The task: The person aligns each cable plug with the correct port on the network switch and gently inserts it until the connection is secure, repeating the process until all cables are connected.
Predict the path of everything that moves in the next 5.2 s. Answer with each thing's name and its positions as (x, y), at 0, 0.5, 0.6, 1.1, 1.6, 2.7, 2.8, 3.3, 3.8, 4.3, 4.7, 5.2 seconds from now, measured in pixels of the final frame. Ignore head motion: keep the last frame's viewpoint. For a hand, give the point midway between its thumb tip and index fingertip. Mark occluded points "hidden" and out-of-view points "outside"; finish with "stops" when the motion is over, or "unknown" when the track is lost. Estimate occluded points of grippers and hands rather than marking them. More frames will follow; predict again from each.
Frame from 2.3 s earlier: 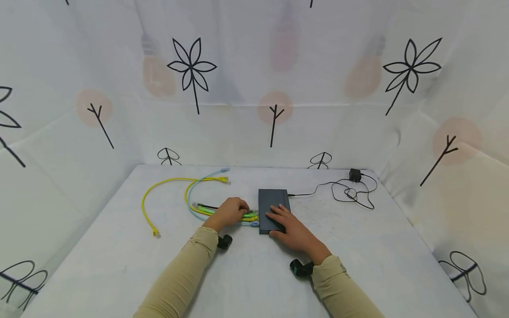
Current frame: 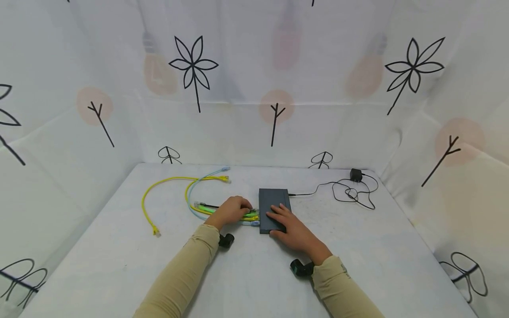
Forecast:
short black ethernet cable: (217, 207) (216, 207) (216, 207) (216, 207) (216, 206) (216, 207) (215, 207) (227, 210) stops
left hand: (258, 210) (258, 210) (258, 210) (259, 210) (259, 210) (258, 210) (256, 209) (244, 209) (230, 210) (212, 211) (195, 215) (181, 218)

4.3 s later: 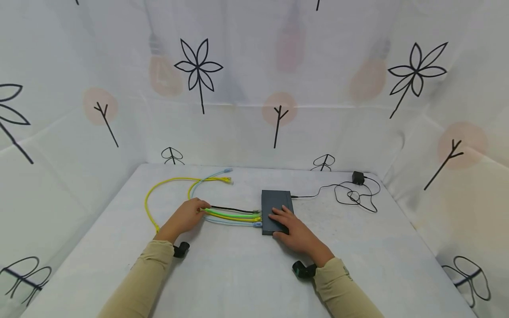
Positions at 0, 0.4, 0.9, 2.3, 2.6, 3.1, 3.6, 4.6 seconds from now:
yellow ethernet cable: (165, 182) (165, 182) (165, 182) (164, 185) (163, 186) (163, 191) (163, 194) (163, 201)
left hand: (215, 211) (198, 215) (184, 219) (170, 231) (177, 226) (183, 219) (189, 208) (196, 197)

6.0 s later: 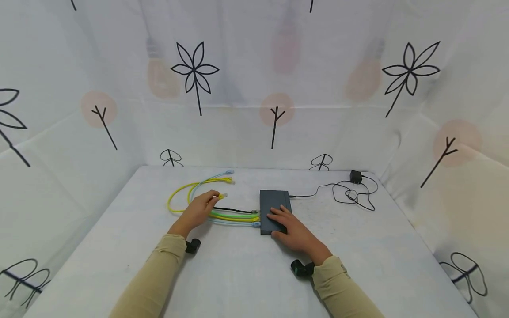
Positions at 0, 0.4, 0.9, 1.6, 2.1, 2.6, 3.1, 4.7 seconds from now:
yellow ethernet cable: (169, 202) (172, 201) (175, 200) (178, 200) (180, 200) stops
left hand: (227, 198) (235, 199) (242, 200) (251, 202) (256, 203) (258, 204) (260, 207) (260, 209)

